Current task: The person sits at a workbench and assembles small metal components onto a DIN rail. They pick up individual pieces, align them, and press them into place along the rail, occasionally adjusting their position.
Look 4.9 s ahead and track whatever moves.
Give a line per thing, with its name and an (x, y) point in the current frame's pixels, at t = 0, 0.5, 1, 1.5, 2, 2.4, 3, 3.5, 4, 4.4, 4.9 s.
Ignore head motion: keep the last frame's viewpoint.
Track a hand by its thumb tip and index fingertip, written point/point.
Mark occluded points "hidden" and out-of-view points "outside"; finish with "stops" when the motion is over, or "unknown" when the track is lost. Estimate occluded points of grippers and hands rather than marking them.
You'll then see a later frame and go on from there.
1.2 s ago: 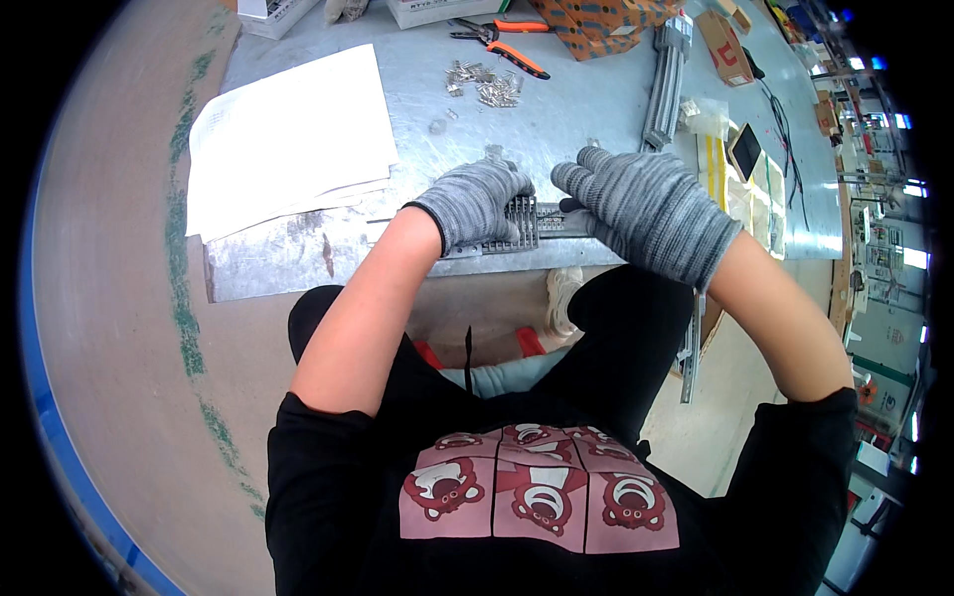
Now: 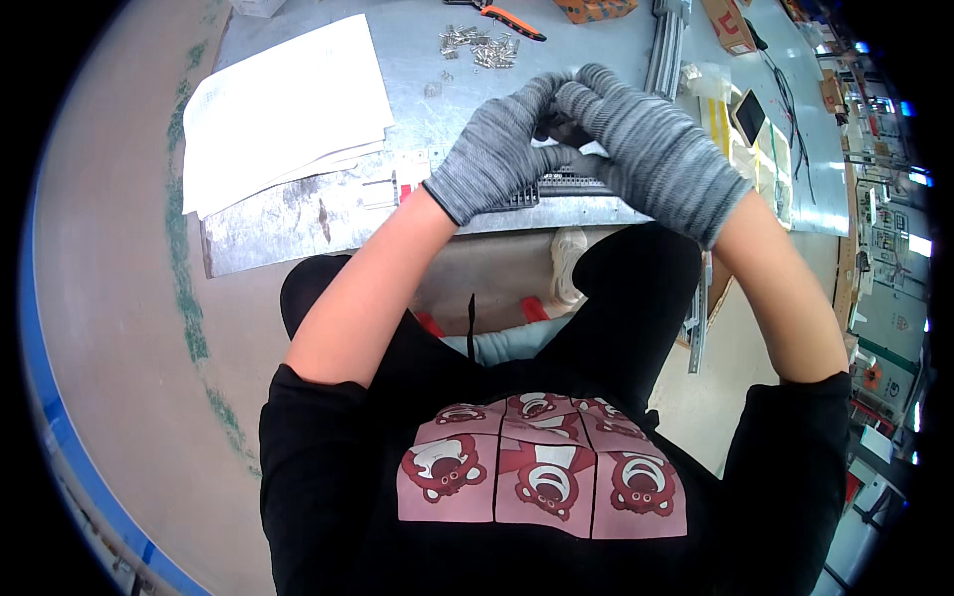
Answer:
small dark gray terminal block pieces: (563, 130) (573, 146) (578, 149) (570, 152) (571, 135) (562, 143) (560, 137) (560, 134) (559, 138) (571, 163) (572, 162)
left hand: (583, 159)/(564, 89) (594, 173)/(591, 73) (598, 174)/(589, 99) (599, 173)/(600, 94) (592, 174)/(597, 79) (592, 174)/(603, 86) (590, 179)/(594, 103) (588, 172)/(585, 123) (586, 170)/(581, 128) (530, 114)/(535, 77) (519, 107)/(515, 81)
right hand: (568, 147)/(556, 105) (579, 160)/(568, 124) (592, 158)/(575, 118) (586, 149)/(565, 124) (601, 151)/(571, 120) (579, 163)/(564, 123) (581, 150)/(571, 125) (578, 157)/(569, 125) (582, 154)/(571, 127) (598, 158)/(582, 145) (607, 159)/(575, 145)

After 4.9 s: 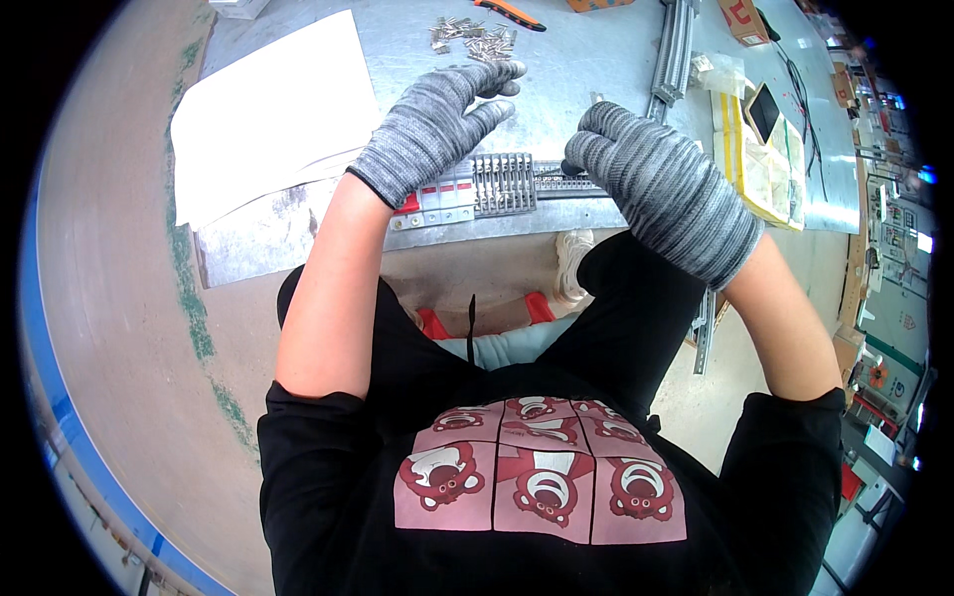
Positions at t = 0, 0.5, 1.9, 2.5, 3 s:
small dark gray terminal block pieces: (571, 168) (568, 173) hidden (537, 165) (599, 167)
left hand: (514, 107)/(510, 77) (511, 105)/(512, 78) (520, 156)/(528, 121) (525, 203)/(516, 156) (525, 206)/(525, 146)
right hand: (610, 165)/(574, 150) (613, 168)/(571, 151) (609, 171)/(588, 155) (578, 177)/(576, 167) (601, 173)/(609, 160)

